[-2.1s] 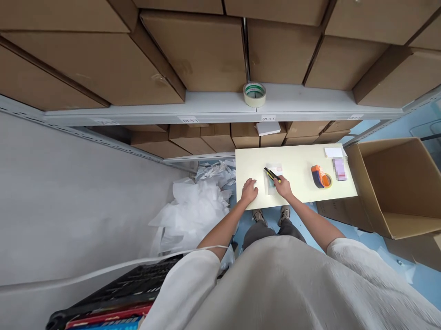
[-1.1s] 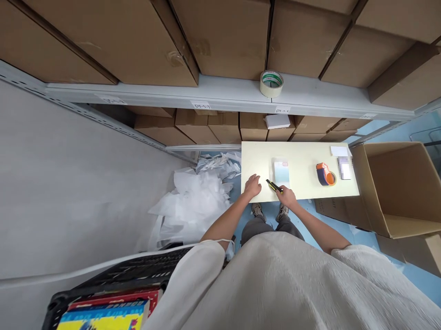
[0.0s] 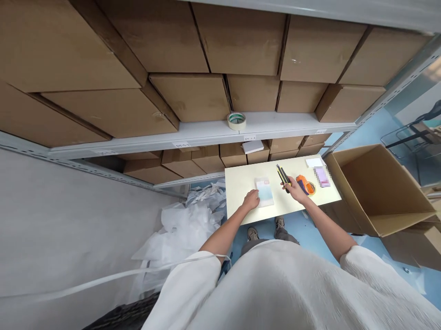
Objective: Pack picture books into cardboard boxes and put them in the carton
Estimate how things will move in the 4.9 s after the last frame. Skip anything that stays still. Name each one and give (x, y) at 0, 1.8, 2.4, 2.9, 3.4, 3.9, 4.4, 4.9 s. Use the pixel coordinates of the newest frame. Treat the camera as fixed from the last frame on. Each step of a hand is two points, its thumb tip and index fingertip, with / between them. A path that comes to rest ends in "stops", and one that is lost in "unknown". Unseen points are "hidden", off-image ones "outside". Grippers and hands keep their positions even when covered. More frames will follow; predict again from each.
black and yellow utility knife: (284, 177) (303, 118) stops
small teal picture book: (264, 192) (264, 189) (253, 192) (249, 194) (245, 192) (238, 181) (240, 183) (236, 180)
translucent white wrapping sheet: (263, 190) (263, 188) (252, 190) (248, 193) (245, 191) (237, 180) (239, 181) (234, 177)
left hand: (257, 199)/(259, 191) (265, 197)/(262, 189) (252, 192)/(251, 194) (242, 198)/(239, 193) (242, 197)/(238, 191) (236, 190)/(232, 182) (236, 192)/(234, 184) (240, 196)/(238, 186)
right hand: (284, 180)/(282, 178) (268, 187)/(268, 188) (257, 190)/(257, 190) unknown

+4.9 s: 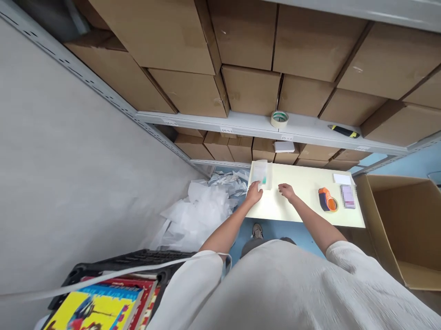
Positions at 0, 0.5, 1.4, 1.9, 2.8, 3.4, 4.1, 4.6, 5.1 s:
translucent white wrapping sheet: (259, 171) (246, 175) stops
small cardboard box with white labels: hidden hidden outside outside outside outside outside outside (188, 235)
left hand: (260, 190)/(261, 181) (264, 194)/(263, 183) (260, 229)/(257, 216) (220, 302)/(212, 287) unknown
right hand: (279, 188)/(278, 187) (281, 192)/(280, 190) (270, 218)/(269, 216) (218, 289)/(217, 283) outside outside outside outside (232, 267)/(230, 250)

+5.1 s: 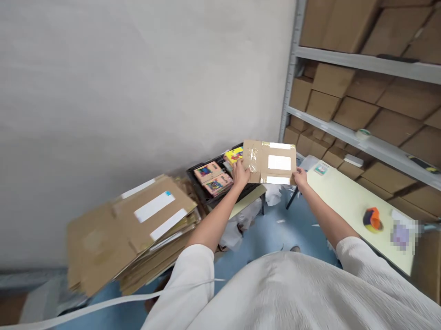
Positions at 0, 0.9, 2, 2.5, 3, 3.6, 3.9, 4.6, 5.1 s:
small cardboard box with white labels: (269, 162) (327, 188) (323, 196) (322, 195) (348, 182) (344, 185) stops
left hand: (248, 168)/(244, 160) (314, 176)/(313, 170) (319, 176)/(319, 171) (320, 171)/(320, 171) (342, 159)/(339, 161) (344, 163)/(343, 165) (338, 169)/(342, 169) (340, 169)/(344, 163) (340, 170)/(344, 166)
right hand: (293, 172)/(294, 168) (349, 200)/(350, 198) (348, 196)/(351, 196) (351, 192)/(352, 194) (377, 181)/(374, 184) (372, 179)/(367, 182) (377, 180)/(367, 182) (364, 184)/(372, 178) (365, 186)/(366, 181)

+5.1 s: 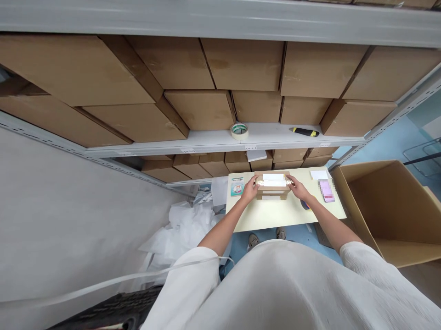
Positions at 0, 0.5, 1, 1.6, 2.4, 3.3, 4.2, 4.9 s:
small cardboard box with white labels: (273, 185) (276, 192) (275, 192) stops
orange and blue tape dispenser: (305, 203) (305, 203) (305, 203) (307, 198) (293, 178) (285, 181) (287, 182) (277, 184)
left hand: (258, 185)/(259, 175) (264, 192)/(264, 181) (274, 197)/(278, 189) (274, 197)/(280, 190) (271, 199)/(279, 189) (266, 194)/(271, 188) (276, 184)/(269, 179) unknown
right hand: (289, 184)/(286, 175) (291, 190)/(288, 181) (289, 192)/(287, 182) (305, 207)/(304, 203) (303, 181)/(299, 176) (292, 189)/(295, 181) (294, 189)/(296, 180) (288, 190)/(287, 182)

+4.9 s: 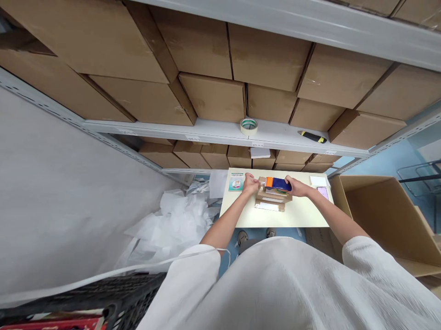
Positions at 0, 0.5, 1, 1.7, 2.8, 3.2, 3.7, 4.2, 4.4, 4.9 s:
orange and blue tape dispenser: (278, 185) (279, 184) (276, 183) (276, 183) (314, 193) (312, 193) (301, 190) (298, 191) (295, 190) (294, 197)
right hand: (288, 193)/(289, 185) (289, 191)/(288, 183) (287, 189)/(285, 182) (286, 190)/(284, 183) (324, 199)/(323, 194) (322, 199)/(319, 195) (309, 193)/(303, 187) (306, 194)/(298, 187) (303, 193)/(295, 185) (300, 199)/(292, 191)

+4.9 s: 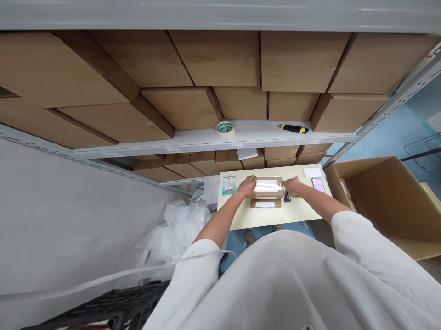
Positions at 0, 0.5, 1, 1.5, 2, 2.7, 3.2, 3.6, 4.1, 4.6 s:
small cardboard box with white labels: (267, 190) (268, 190) (268, 190) (267, 190) (266, 189) (266, 188) (266, 188) (264, 179) (264, 182) (262, 184)
orange and blue tape dispenser: (287, 192) (297, 187) stops
left hand: (256, 196)/(258, 177) (256, 197)/(258, 177) (256, 197)/(257, 177) (261, 189)/(251, 175) (254, 180)/(253, 176) (255, 194)/(248, 184) (254, 183)/(249, 175) unknown
right hand: (292, 194)/(284, 186) (301, 187)/(301, 186) (300, 197)/(295, 192) (281, 182)/(285, 178) (278, 180)/(280, 176) (281, 188)/(284, 188) (279, 181)/(283, 177) (286, 178)/(283, 177) (280, 186)/(282, 181) (275, 192)/(272, 184)

